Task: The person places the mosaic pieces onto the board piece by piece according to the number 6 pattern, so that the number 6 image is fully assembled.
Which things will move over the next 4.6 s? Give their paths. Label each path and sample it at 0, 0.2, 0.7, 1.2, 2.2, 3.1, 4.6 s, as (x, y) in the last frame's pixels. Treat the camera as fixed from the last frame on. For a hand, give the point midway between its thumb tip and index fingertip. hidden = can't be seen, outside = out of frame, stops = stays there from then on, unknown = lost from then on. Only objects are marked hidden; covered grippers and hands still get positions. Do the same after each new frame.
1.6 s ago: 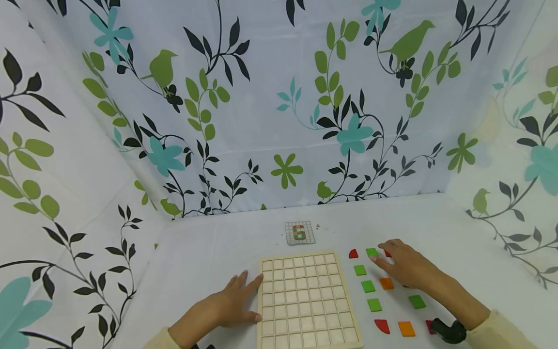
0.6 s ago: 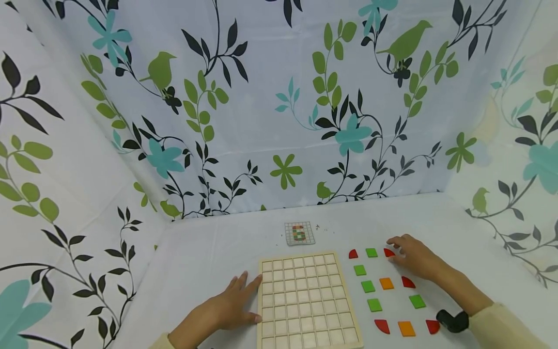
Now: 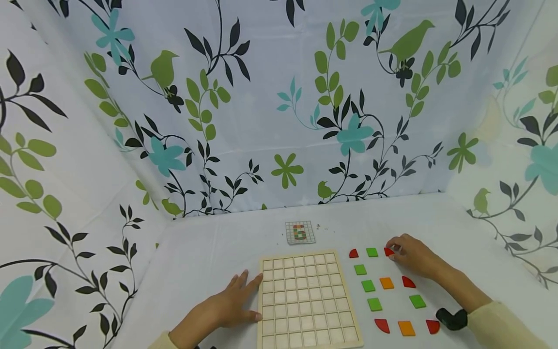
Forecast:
red quarter-circle tile: (389, 252) (389, 252) (379, 249) (356, 251) (318, 264) (310, 270) (311, 271)
right hand: (381, 253) (381, 253) (369, 251) (348, 255) (310, 269) (303, 274) (363, 249)

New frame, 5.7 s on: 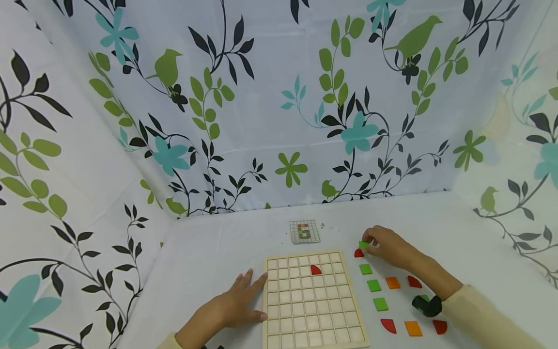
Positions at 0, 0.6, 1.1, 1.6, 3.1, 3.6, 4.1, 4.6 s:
green square tile: (364, 246) (336, 251) (315, 262) (306, 270) stops
right hand: (355, 248) (328, 252) (306, 263) (299, 271) (298, 273) (316, 259) (349, 244) (352, 251)

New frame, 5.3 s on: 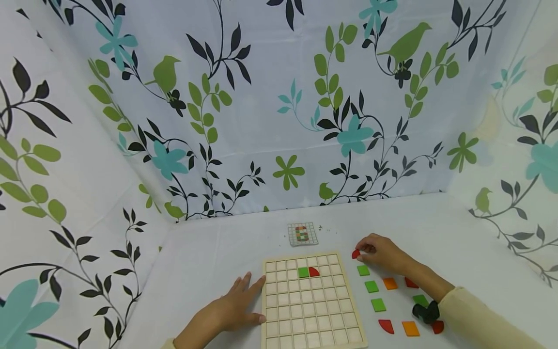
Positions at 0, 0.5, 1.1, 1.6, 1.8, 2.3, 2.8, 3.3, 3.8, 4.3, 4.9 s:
red quarter-circle tile: (356, 254) (347, 252) (315, 259) (294, 270) (292, 272) stops
right hand: (349, 253) (341, 251) (310, 259) (290, 270) (288, 272) stops

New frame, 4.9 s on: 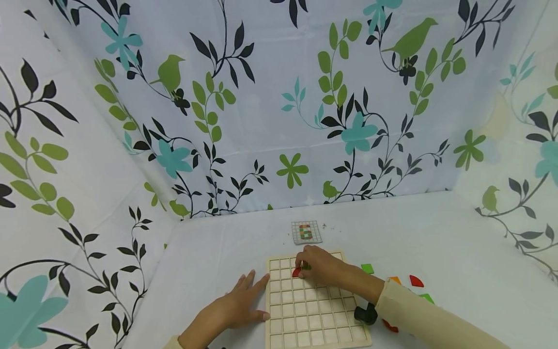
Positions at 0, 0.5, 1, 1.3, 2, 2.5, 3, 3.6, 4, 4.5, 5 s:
green square tile: (367, 268) (367, 268) (367, 268) (367, 268) (367, 268) (367, 268) (368, 269) (354, 265) (326, 270) (302, 280) (297, 282)
right hand: (291, 272) (323, 256) (364, 260) (385, 269) (372, 266) (361, 267) (360, 268) (347, 265) (321, 271) (297, 280) (292, 284)

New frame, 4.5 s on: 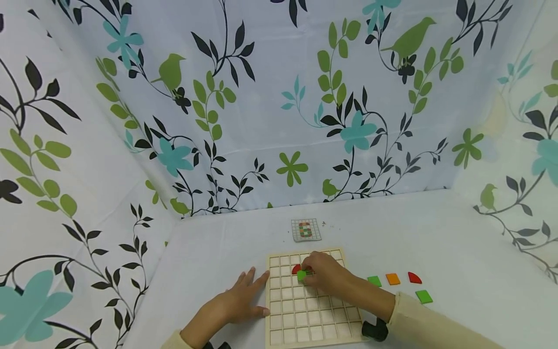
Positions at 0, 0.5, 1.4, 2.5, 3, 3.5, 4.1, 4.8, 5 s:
green square tile: (374, 281) (374, 281) (374, 281) (374, 281) (374, 281) (374, 281) (373, 280) (337, 273) (326, 275)
right hand: (296, 277) (291, 280) (290, 283) (348, 254) (365, 276) (364, 281) (364, 282) (328, 273) (317, 274)

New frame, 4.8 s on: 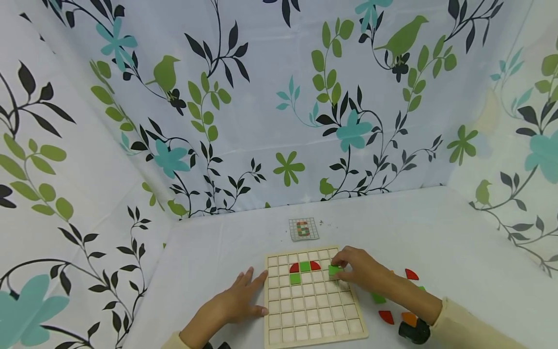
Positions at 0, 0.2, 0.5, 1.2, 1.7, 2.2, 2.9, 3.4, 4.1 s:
green square tile: (335, 271) (323, 274) (307, 278) (297, 289) stops
right hand: (326, 272) (315, 273) (300, 278) (289, 294) (288, 294) (289, 294) (329, 272) (382, 269) (381, 275)

